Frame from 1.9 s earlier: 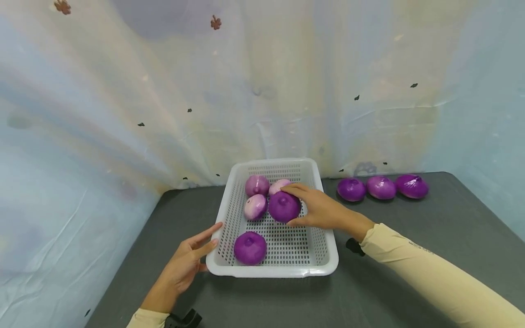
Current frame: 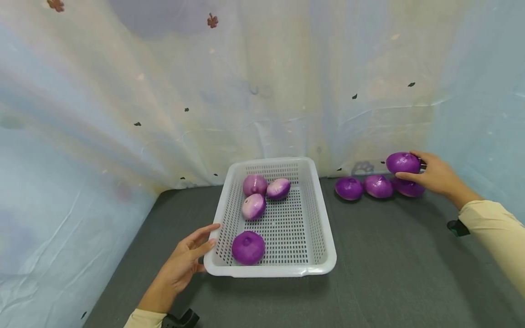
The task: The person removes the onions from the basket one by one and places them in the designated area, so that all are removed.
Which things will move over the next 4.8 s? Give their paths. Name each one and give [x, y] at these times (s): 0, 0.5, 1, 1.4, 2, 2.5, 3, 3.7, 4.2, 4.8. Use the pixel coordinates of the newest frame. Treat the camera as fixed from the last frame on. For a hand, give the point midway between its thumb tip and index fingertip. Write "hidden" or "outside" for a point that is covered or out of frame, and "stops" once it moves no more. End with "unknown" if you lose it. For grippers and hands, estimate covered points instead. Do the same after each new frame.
large purple onion: [403, 164] [431, 165] [439, 178] [437, 182] stops
dark purple onion with pale underside: [278, 189] [278, 189] [278, 189] [278, 189] [278, 189] [278, 189] [278, 189] [278, 189] [278, 191] [288, 198]
right hand: [403, 163] [433, 165] [443, 176] [439, 181] [439, 181] [401, 163] [330, 167] [277, 177] [274, 190] [281, 196]

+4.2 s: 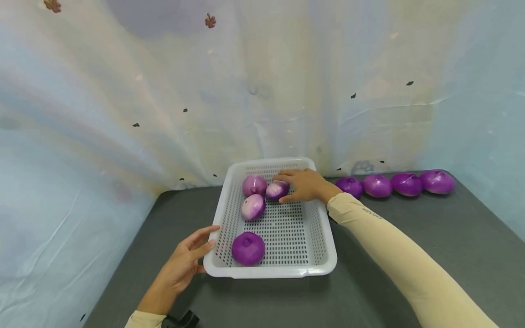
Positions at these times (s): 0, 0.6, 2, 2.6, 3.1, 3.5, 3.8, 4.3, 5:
dark purple onion with pale underside: [277, 190] [287, 197] [284, 188] [283, 187] [283, 187] [281, 193] [274, 199] [272, 205] [274, 212]
right hand: [273, 190] [280, 196] [277, 188] [276, 189] [273, 190] [276, 191] [275, 197] [274, 208] [268, 215]

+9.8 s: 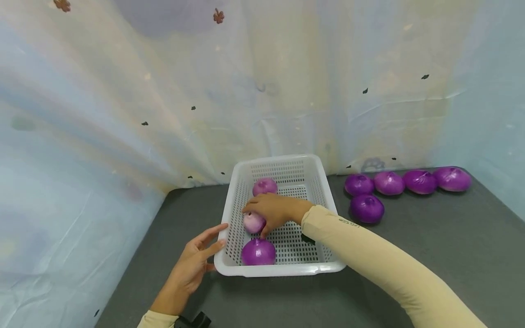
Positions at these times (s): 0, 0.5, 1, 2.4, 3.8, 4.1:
purple onion with pale underside: [255, 221] [256, 221] [255, 210] [253, 209] [256, 210] hidden
right hand: [247, 226] [248, 223] [246, 212] [244, 216] [248, 212] unknown

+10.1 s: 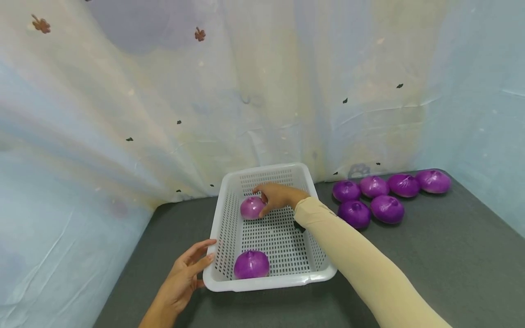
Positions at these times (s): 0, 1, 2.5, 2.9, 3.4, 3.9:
pinkish purple onion: [253, 208] [254, 212] [253, 211] [252, 205] [250, 204] [250, 197]
right hand: [253, 206] [251, 213] [247, 211] [247, 204] [243, 204] [243, 199]

